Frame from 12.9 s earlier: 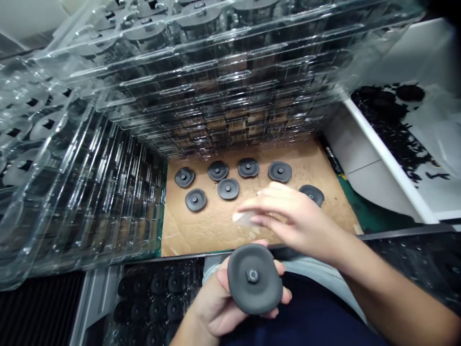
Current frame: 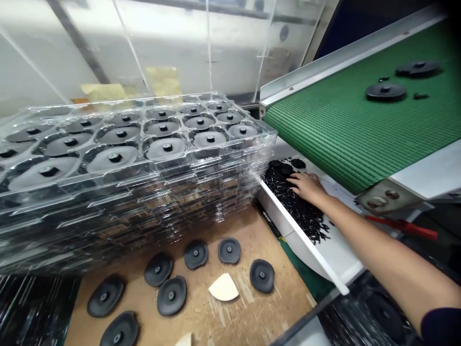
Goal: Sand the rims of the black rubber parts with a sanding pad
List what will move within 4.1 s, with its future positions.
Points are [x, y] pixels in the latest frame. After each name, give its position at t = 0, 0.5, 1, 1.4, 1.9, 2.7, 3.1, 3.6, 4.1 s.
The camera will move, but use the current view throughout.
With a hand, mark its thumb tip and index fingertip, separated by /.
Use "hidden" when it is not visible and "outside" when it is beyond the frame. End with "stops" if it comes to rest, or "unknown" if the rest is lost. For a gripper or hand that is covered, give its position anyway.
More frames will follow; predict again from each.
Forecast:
black rubber oval part: hidden [289, 181] [263, 280] outside outside outside outside outside outside
cream wedge-shaped sanding pad: [184, 340] [184, 340] [184, 340] [184, 340] outside outside [221, 333] outside [234, 339]
right hand: [287, 185]/[287, 178] [291, 180]/[291, 176] [277, 274]/[281, 292] outside outside outside outside outside outside/[222, 339]

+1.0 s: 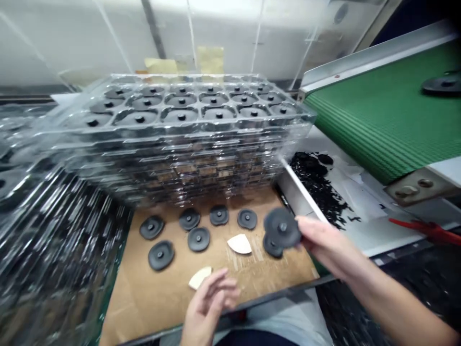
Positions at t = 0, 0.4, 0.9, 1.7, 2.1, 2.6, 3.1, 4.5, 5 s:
black rubber oval part: [282, 229] [210, 315] [142, 310] [157, 306] [164, 305] [197, 301] [200, 279] hidden [223, 345]
cream wedge-shaped sanding pad: [200, 278] [200, 278] [204, 284] [195, 280] [235, 271] [206, 299] [243, 280] [187, 289] [214, 280]
left hand: [224, 295]/[225, 269] [189, 335]/[208, 281] [113, 334]/[135, 288] [144, 331]/[151, 288] [155, 330]/[156, 284] [198, 312]/[189, 275] [186, 287]/[190, 261] unknown
right hand: [296, 223]/[295, 242] [221, 297]/[223, 333] [199, 296]/[192, 287] [182, 317]/[167, 309] [229, 271]/[221, 272] [214, 298]/[195, 295] [246, 279]/[237, 273] [211, 318]/[189, 308] [225, 310]/[201, 331]

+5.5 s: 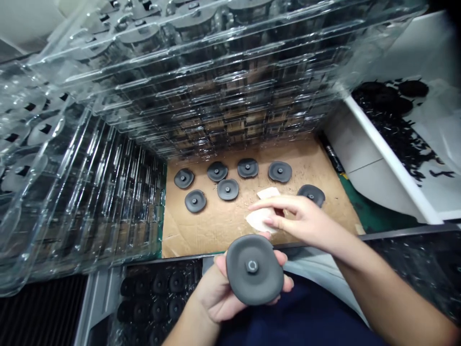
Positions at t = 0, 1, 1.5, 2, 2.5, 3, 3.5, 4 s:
black rubber oval part: [254, 269] hidden hidden [226, 247] [222, 239] [225, 252] [229, 255] [245, 255]
cream wedge-shaped sanding pad: [260, 220] [205, 282] [214, 240] [220, 212] [253, 212] [211, 269] [256, 208] [248, 231]
right hand: [260, 215]/[246, 209] [228, 269]/[201, 271] [226, 247]/[207, 251] [235, 216]/[215, 218] [251, 216]/[242, 203] [236, 280]/[211, 275] [260, 207]/[247, 202] [273, 237]/[248, 227]

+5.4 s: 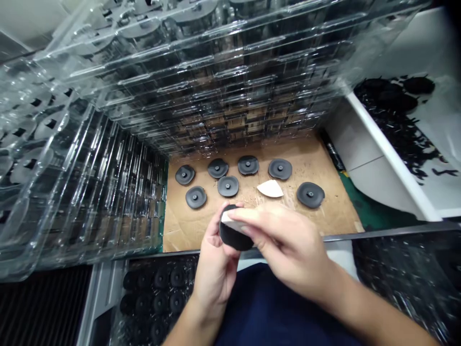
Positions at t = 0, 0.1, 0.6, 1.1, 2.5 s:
black rubber oval part: [236, 231] [229, 226] [229, 227] [234, 230] [240, 249]
cream wedge-shaped sanding pad: [233, 220] [264, 233] [232, 224] [260, 225] [273, 209]
left hand: [242, 242]/[226, 207] [236, 238]/[220, 205] [245, 239]/[217, 206] [238, 250]/[217, 210] [217, 255]/[245, 222]
right hand: [259, 231]/[235, 224] [263, 226]/[250, 222] [250, 226]/[232, 211] [267, 231]/[250, 213] [274, 214]/[261, 203]

